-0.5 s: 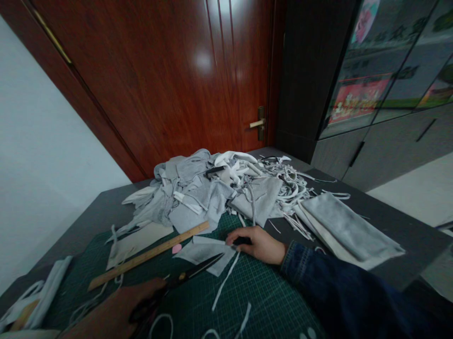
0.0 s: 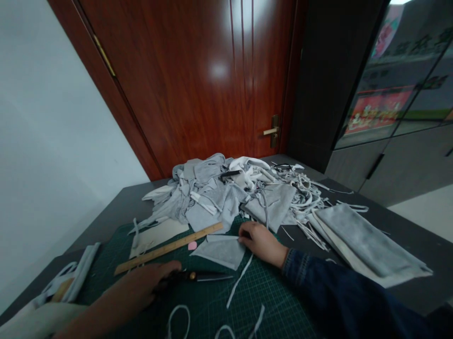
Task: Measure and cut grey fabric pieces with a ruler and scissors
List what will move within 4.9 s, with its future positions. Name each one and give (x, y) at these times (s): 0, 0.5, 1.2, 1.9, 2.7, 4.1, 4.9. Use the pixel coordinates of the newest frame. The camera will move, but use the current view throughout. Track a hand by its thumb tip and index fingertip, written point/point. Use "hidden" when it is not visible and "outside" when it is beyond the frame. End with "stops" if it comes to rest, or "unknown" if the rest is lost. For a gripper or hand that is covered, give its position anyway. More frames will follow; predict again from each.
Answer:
black scissors: (185, 276) (204, 269) stops
small grey fabric piece: (221, 250) (242, 233) (235, 232) (232, 230) (236, 226) (235, 229) (231, 255)
left hand: (156, 297)/(181, 275) (188, 255)/(198, 251) (228, 213)/(230, 219) (218, 211)/(219, 216) (228, 214)/(228, 219) (225, 214)/(223, 214) (242, 227)/(244, 227)
right hand: (242, 240)/(241, 240) (248, 216)/(253, 218) (243, 229)/(245, 219) (251, 231)/(250, 220) (243, 230)/(246, 223) (249, 220)/(253, 220) (245, 249)/(237, 234)

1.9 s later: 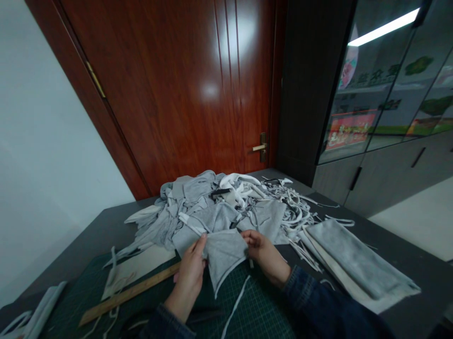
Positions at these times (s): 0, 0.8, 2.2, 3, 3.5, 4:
small grey fabric piece: (224, 256) (228, 252) (229, 256) (224, 292) (240, 260) (234, 250)
left hand: (209, 235)/(210, 240) (219, 238)/(220, 244) (216, 238)/(215, 237) (234, 254)/(236, 253) (232, 256)/(230, 245) (217, 249)/(211, 252)
right hand: (245, 257)/(243, 243) (235, 258)/(239, 248) (242, 244)/(246, 243) (237, 281)/(230, 261) (242, 240)/(239, 239) (249, 247)/(247, 247)

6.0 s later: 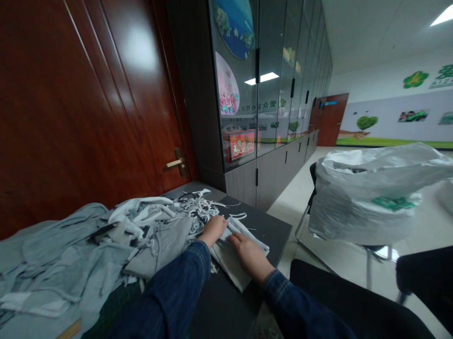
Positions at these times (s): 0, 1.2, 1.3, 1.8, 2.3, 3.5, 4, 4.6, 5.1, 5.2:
small grey fabric piece: (237, 233) (246, 241) stops
large grey fabric piece with white trim: hidden hidden hidden hidden hidden (21, 260) (21, 260) (32, 252) outside hidden
left hand: (229, 223)/(225, 218) (168, 286)/(184, 263) (120, 305)/(143, 283) outside outside outside outside (44, 244)/(51, 241) outside outside
right hand: (239, 245)/(227, 244) (207, 255)/(214, 235) (174, 270)/(179, 255) outside outside (60, 334)/outside outside outside (65, 324)/(74, 315) (60, 314)/(76, 284)

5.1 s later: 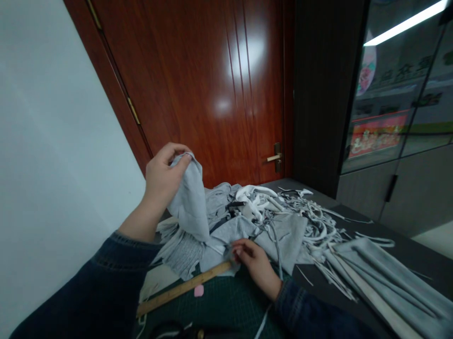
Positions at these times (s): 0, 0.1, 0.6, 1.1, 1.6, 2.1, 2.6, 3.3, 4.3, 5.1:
black scissors: (193, 332) (193, 332) (193, 332) (193, 332) (188, 334) (185, 336) (170, 315) stops
large grey fabric piece with white trim: (191, 200) (194, 204) (237, 337) (204, 221) (246, 300) (243, 300) (241, 298) (253, 299) (249, 297) (239, 311)
left hand: (189, 157)/(190, 155) (196, 156)/(196, 154) (222, 171)/(215, 169) (175, 166)/(171, 160) outside outside/(190, 326) outside/(160, 318) outside (179, 263)/(178, 252) (192, 268)/(190, 266)
right hand: (233, 251)/(232, 247) (236, 244)/(236, 228) (235, 250)/(218, 216) (258, 198)/(251, 200) (293, 333)/(276, 325) outside outside outside outside outside

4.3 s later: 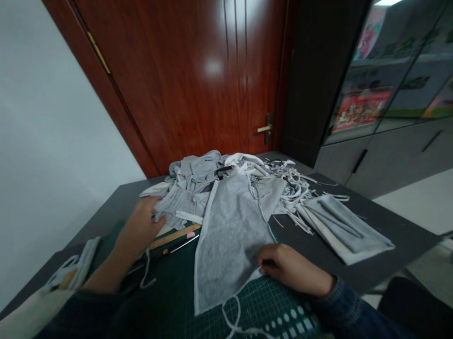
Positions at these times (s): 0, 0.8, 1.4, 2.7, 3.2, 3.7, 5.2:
black scissors: (161, 253) (161, 253) (161, 253) (156, 260) (153, 263) (120, 256) hidden
large grey fabric piece with white trim: (230, 235) (222, 245) (227, 252) (223, 257) (224, 255) (212, 250) (221, 237)
looped grey fabric strip: (147, 268) (141, 291) (136, 309) stops
left hand: (168, 214)/(167, 207) (180, 220)/(179, 219) (231, 312)/(243, 266) (129, 288)/(148, 262) (128, 292)/(144, 260) (128, 270)/(130, 250) unknown
right hand: (263, 270)/(259, 273) (271, 288)/(268, 288) (264, 257)/(246, 244) (224, 285)/(211, 257) (217, 278)/(209, 239) (194, 266)/(194, 233) (244, 305)/(226, 271)

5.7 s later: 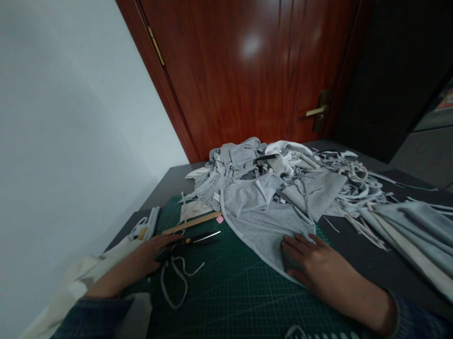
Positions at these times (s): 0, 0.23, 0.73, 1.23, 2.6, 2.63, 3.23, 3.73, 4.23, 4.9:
wooden ruler: (193, 222) (193, 222) (207, 216) hidden (296, 296) (295, 297) (327, 246) (320, 218) (323, 237) (316, 263)
large grey fabric piece with white trim: (265, 221) (266, 223) (261, 222) (261, 232) (260, 237) (260, 237) (261, 226) (268, 236) (263, 229) (264, 234)
left hand: (158, 264)/(182, 238) (160, 259)/(187, 237) (197, 220)/(198, 221) unknown
right hand: (293, 269)/(279, 249) (295, 273)/(278, 251) (287, 282)/(275, 253) (299, 238)/(285, 233) (317, 238)/(311, 240) (318, 238)/(313, 240) (329, 241)/(325, 240) (325, 243)/(325, 242) (326, 244)/(325, 241) (328, 239)/(326, 239)

